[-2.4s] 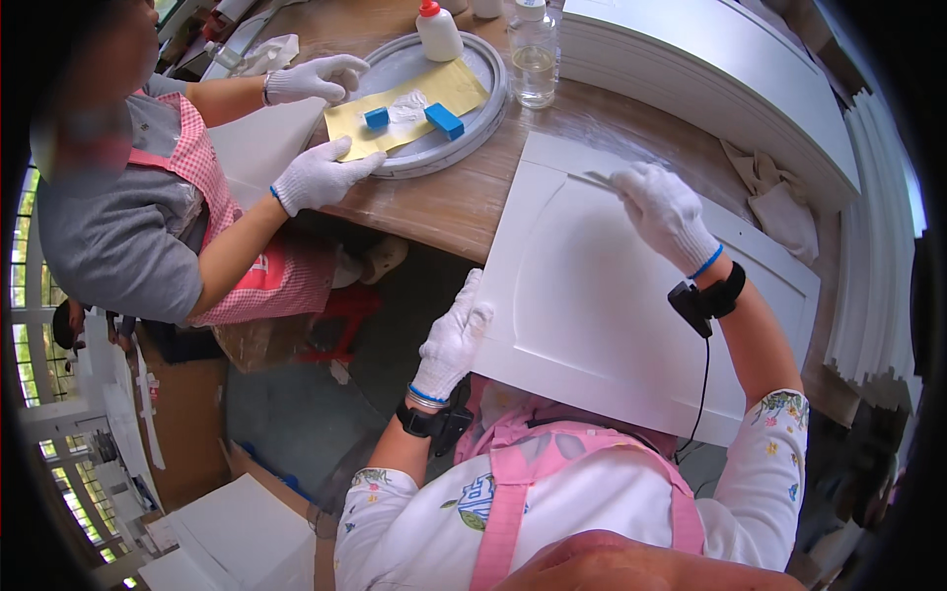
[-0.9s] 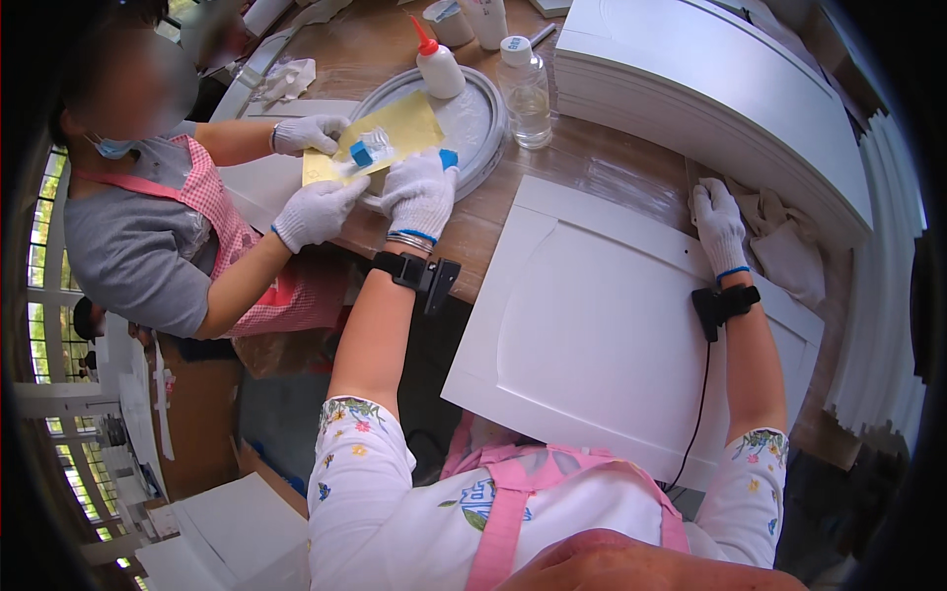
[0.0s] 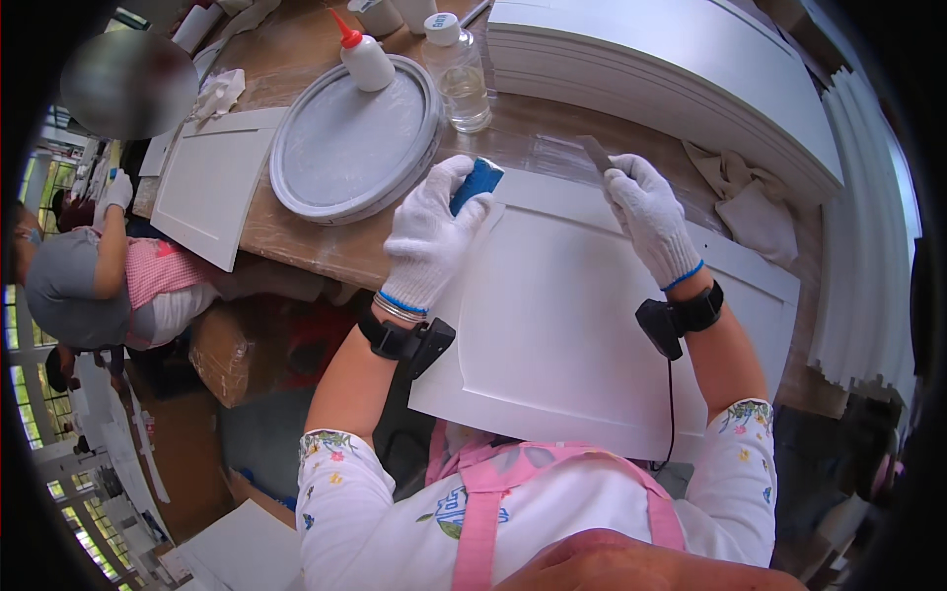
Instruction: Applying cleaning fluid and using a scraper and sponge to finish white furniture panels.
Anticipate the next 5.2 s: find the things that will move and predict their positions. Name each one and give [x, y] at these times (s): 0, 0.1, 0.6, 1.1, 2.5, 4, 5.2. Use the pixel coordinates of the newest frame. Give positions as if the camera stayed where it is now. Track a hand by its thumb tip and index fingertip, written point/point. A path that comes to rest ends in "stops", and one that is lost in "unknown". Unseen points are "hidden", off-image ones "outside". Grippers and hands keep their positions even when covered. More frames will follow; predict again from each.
blue sponge block: [475, 185] [499, 175] [515, 172] stops
flat metal scraper blade: [596, 154] [574, 160] [538, 159] [524, 162] [512, 158] [522, 165] [523, 164]
left hand: [480, 198]/[462, 163] [498, 193]/[485, 157] [510, 194]/[509, 168] [511, 191]/[509, 174] [516, 185]/[514, 174] stops
right hand: [608, 172]/[600, 175] [588, 178]/[587, 177] [551, 185]/[554, 168] [544, 189]/[537, 162] [533, 177]/[538, 172] [548, 195]/[538, 170] [547, 193]/[535, 166]

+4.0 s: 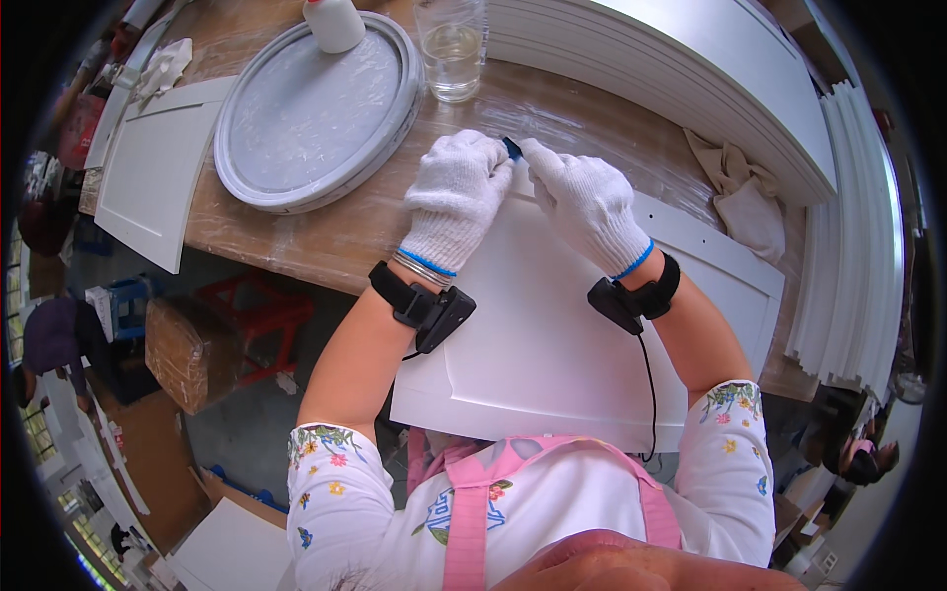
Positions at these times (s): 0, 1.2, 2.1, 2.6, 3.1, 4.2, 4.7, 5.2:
blue sponge block: [511, 151] [504, 148] [506, 152] [504, 152] [507, 154] [495, 281] [526, 325] [503, 264]
flat metal scraper blade: [512, 145] [512, 143] [517, 153] [512, 148] [519, 155] [613, 152] stops
left hand: [505, 161]/[495, 157] [500, 164]/[494, 157] [497, 171]/[493, 156] [496, 172]/[493, 154] [496, 168]/[491, 153] [500, 290]/[494, 236] [518, 336]/[503, 273] [491, 253]/[492, 225]
right hand: [538, 179]/[529, 150] [536, 176]/[524, 146] [537, 197]/[535, 164] [535, 186]/[531, 160] [545, 196]/[543, 182] [525, 308]/[519, 236] [560, 357]/[556, 287] [601, 165]/[608, 137]

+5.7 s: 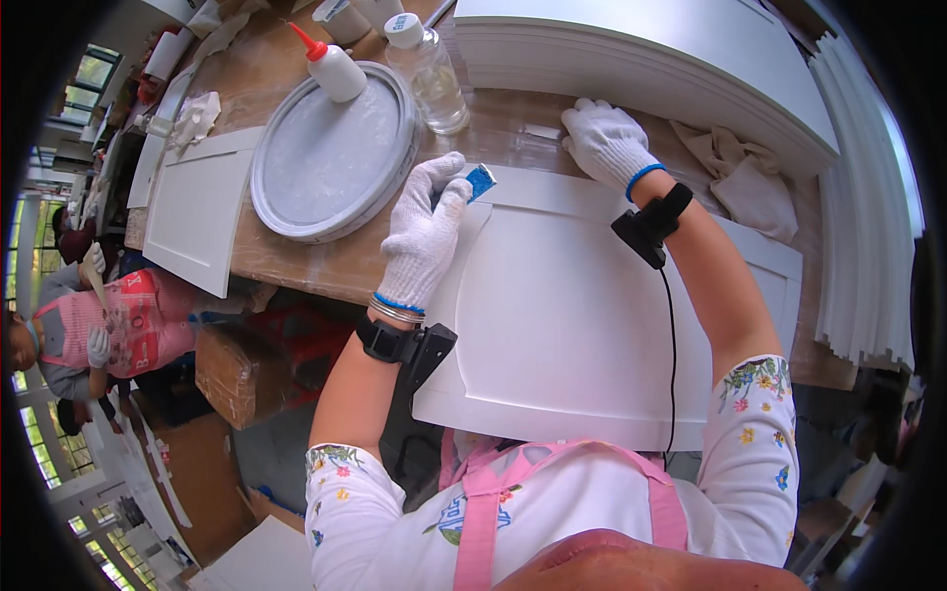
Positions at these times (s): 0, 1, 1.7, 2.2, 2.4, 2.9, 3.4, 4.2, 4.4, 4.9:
blue sponge block: [476, 183] [499, 164] [499, 163] [500, 163] [502, 165] [503, 163] [474, 172] [417, 225] [411, 231] [406, 250]
flat metal scraper blade: [545, 133] [514, 156] [506, 156] [500, 153] [503, 161] [506, 158] [512, 167] [523, 132] hidden hidden
small blue sponge offcut: hidden hidden hidden hidden hidden hidden [511, 160] [522, 151] [523, 144] [516, 148]
left hand: [464, 180]/[453, 161] [501, 180]/[491, 163] [499, 180]/[488, 167] [501, 178]/[493, 169] [500, 178]/[492, 169] [502, 179]/[491, 167] [482, 174]/[467, 167] [417, 241]/[384, 210] [411, 248]/[380, 222] [404, 259]/[377, 235]
right hand: [576, 134]/[574, 124] [544, 176]/[540, 163] [544, 187]/[535, 161] [541, 184]/[522, 150] [545, 189]/[528, 157] [536, 188]/[530, 164] [546, 194]/[539, 166] [542, 141]/[544, 120] [530, 147]/[538, 130] [525, 128]/[532, 128]

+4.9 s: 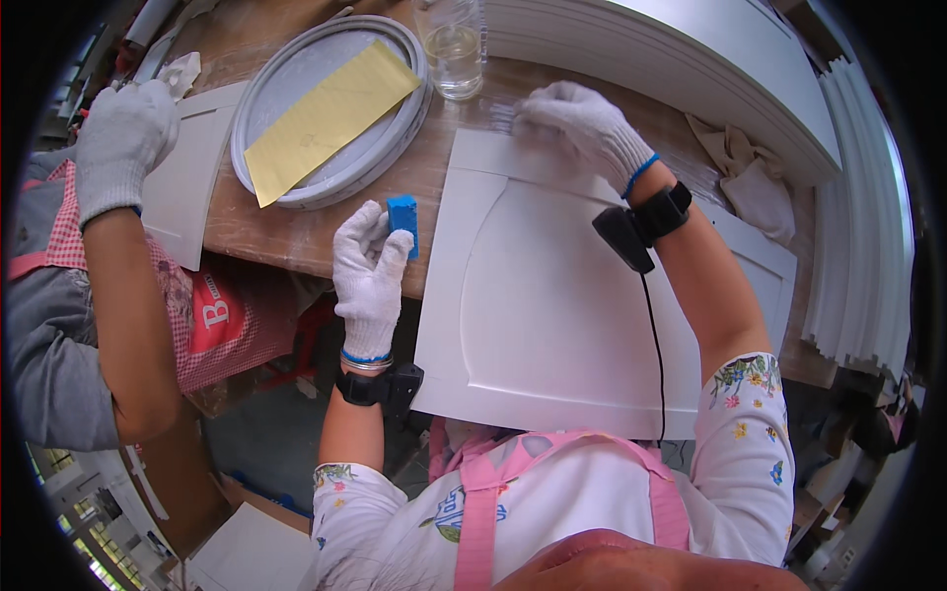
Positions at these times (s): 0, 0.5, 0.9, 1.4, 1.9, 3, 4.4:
blue sponge block: [402, 226] [365, 257] [331, 330] [337, 364] [344, 348] [354, 335] [333, 327]
small blue sponge offcut: [529, 124] [525, 127] [510, 134] [489, 143] [467, 154] [382, 29] [351, 38]
left hand: [400, 235]/[369, 208] [355, 266]/[335, 239] [326, 347]/[299, 308] [333, 384]/[301, 342] [343, 364]/[313, 327] [352, 358]/[327, 321] [336, 345]/[305, 315]
right hand: [539, 104]/[545, 105] [520, 127]/[516, 122] [505, 235]/[505, 223] [493, 322]/[488, 301] [469, 160]/[455, 138] [381, 26]/[373, 25] [342, 78]/[350, 70]

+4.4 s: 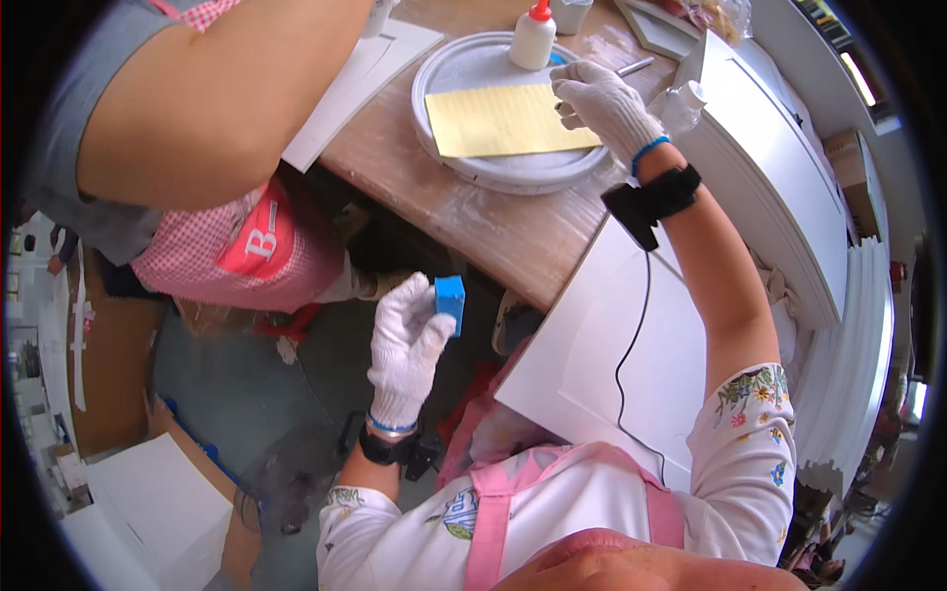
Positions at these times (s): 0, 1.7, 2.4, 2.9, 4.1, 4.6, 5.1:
blue sponge block: [448, 303] [573, 389] [486, 349] [518, 336] stops
left hand: [447, 322]/[418, 278] [584, 397]/[575, 366] [513, 352]/[498, 323] [532, 339]/[526, 311] stops
right hand: [554, 94]/[553, 90] [586, 421]/[568, 398] [647, 262]/[646, 241] [665, 273]/[659, 256] [678, 268]/[669, 259] stops

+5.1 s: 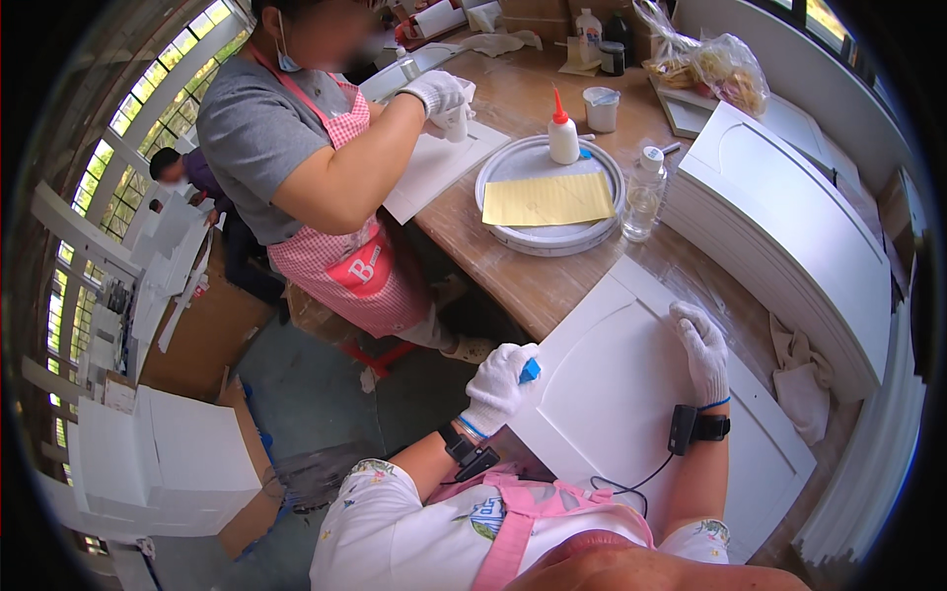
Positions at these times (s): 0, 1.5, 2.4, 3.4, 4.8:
blue sponge block: [528, 371] [529, 371] [527, 373] [520, 229] [537, 190]
left hand: [534, 373]/[533, 347] [534, 375]/[532, 348] [533, 374]/[532, 350] [508, 220]/[520, 188] [533, 195]/[519, 152]

